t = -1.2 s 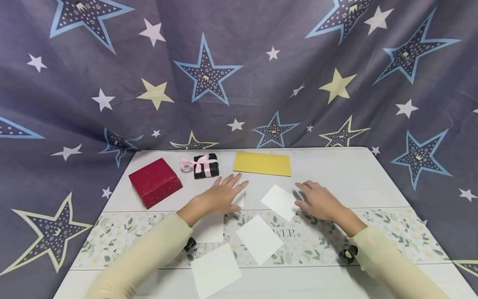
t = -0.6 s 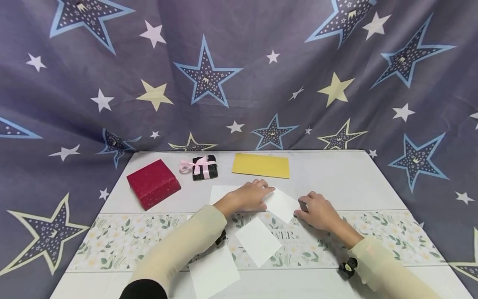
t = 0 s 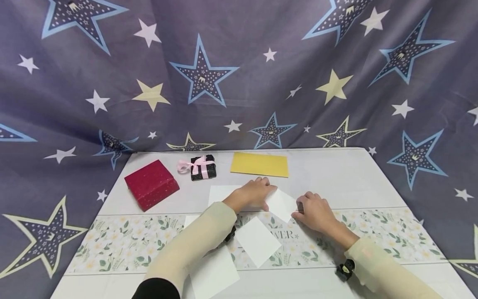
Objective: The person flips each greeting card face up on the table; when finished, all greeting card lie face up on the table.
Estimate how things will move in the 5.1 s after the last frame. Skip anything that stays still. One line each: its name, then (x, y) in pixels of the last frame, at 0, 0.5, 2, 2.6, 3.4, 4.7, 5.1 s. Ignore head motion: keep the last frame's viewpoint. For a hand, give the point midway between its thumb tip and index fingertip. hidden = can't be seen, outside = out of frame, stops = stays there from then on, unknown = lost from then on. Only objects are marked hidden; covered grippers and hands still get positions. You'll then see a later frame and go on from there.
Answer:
white greeting card with calligraphy: (281, 204) (281, 205) (281, 204) (280, 204) (283, 189) (292, 193) (294, 196)
left hand: (268, 199) (268, 200) (267, 199) (266, 198) (264, 179) (275, 189) (280, 192)
right hand: (291, 209) (290, 207) (287, 206) (287, 206) (292, 186) (299, 186) (299, 190)

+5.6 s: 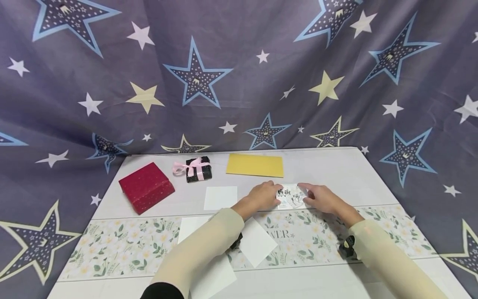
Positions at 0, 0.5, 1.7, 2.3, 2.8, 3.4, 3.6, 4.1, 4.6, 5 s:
white greeting card with calligraphy: (256, 242) (256, 242) (256, 242) (254, 241) (253, 241) (254, 241) (253, 241) (257, 236) (257, 227) (255, 215)
left hand: (277, 194) (276, 196) (237, 219) (236, 231) (235, 232) (236, 232) (236, 231) (236, 226) (232, 219) (231, 211)
right hand: (296, 191) (294, 192) (261, 216) (254, 227) (252, 229) (252, 229) (252, 227) (253, 223) (258, 213) (257, 211)

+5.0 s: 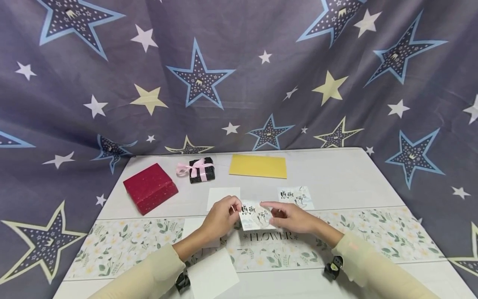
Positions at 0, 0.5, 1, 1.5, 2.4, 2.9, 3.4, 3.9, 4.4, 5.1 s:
white greeting card with calligraphy: (258, 216) (261, 217) (274, 221) (286, 224) (307, 225) (309, 224) (308, 223) stops
left hand: (233, 212) (238, 212) (257, 222) (270, 224) (289, 228) (290, 227) (289, 228) (284, 223) (259, 207) (213, 191)
right hand: (260, 212) (267, 211) (279, 214) (291, 216) (307, 218) (308, 218) (308, 219) (306, 207) (283, 198) (247, 191)

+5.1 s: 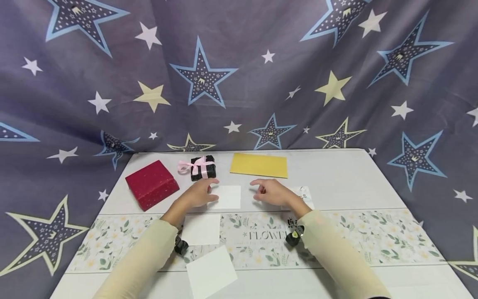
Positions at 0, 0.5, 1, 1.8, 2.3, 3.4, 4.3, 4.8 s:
white greeting card with calligraphy: (226, 197) (225, 197) (225, 197) (224, 195) (229, 191) (240, 183) (252, 195) (255, 197)
left hand: (214, 189) (209, 193) (208, 194) (209, 193) (211, 185) (220, 184) (236, 194) (239, 195)
right hand: (248, 190) (235, 190) (234, 192) (234, 192) (239, 186) (249, 180) (256, 191) (258, 193)

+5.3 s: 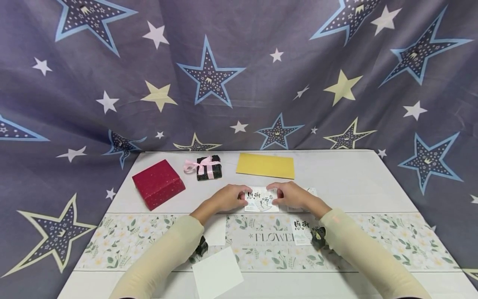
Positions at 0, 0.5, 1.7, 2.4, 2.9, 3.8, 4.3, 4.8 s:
white greeting card with calligraphy: (214, 232) (214, 232) (214, 232) (207, 232) (206, 232) (209, 229) (220, 222) (237, 211)
left hand: (245, 196) (244, 197) (192, 217) (189, 227) (190, 227) (191, 220) (200, 213) (214, 208)
right hand: (264, 195) (264, 195) (224, 216) (222, 227) (219, 222) (222, 220) (232, 214) (250, 213)

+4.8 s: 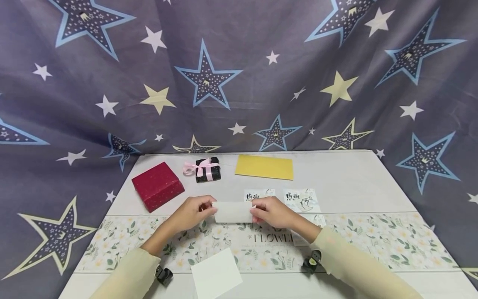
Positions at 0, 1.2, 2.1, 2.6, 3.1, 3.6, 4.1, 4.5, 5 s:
white greeting card with calligraphy: (234, 212) (262, 220) (262, 230) (261, 230) (261, 231) (258, 225) stops
left hand: (213, 209) (242, 224) (246, 230) (247, 229) (241, 228) (217, 239) (209, 251) (209, 251) (211, 248)
right hand: (248, 214) (269, 218) (269, 224) (268, 224) (264, 224) (243, 231) (232, 248) (227, 254) (229, 255)

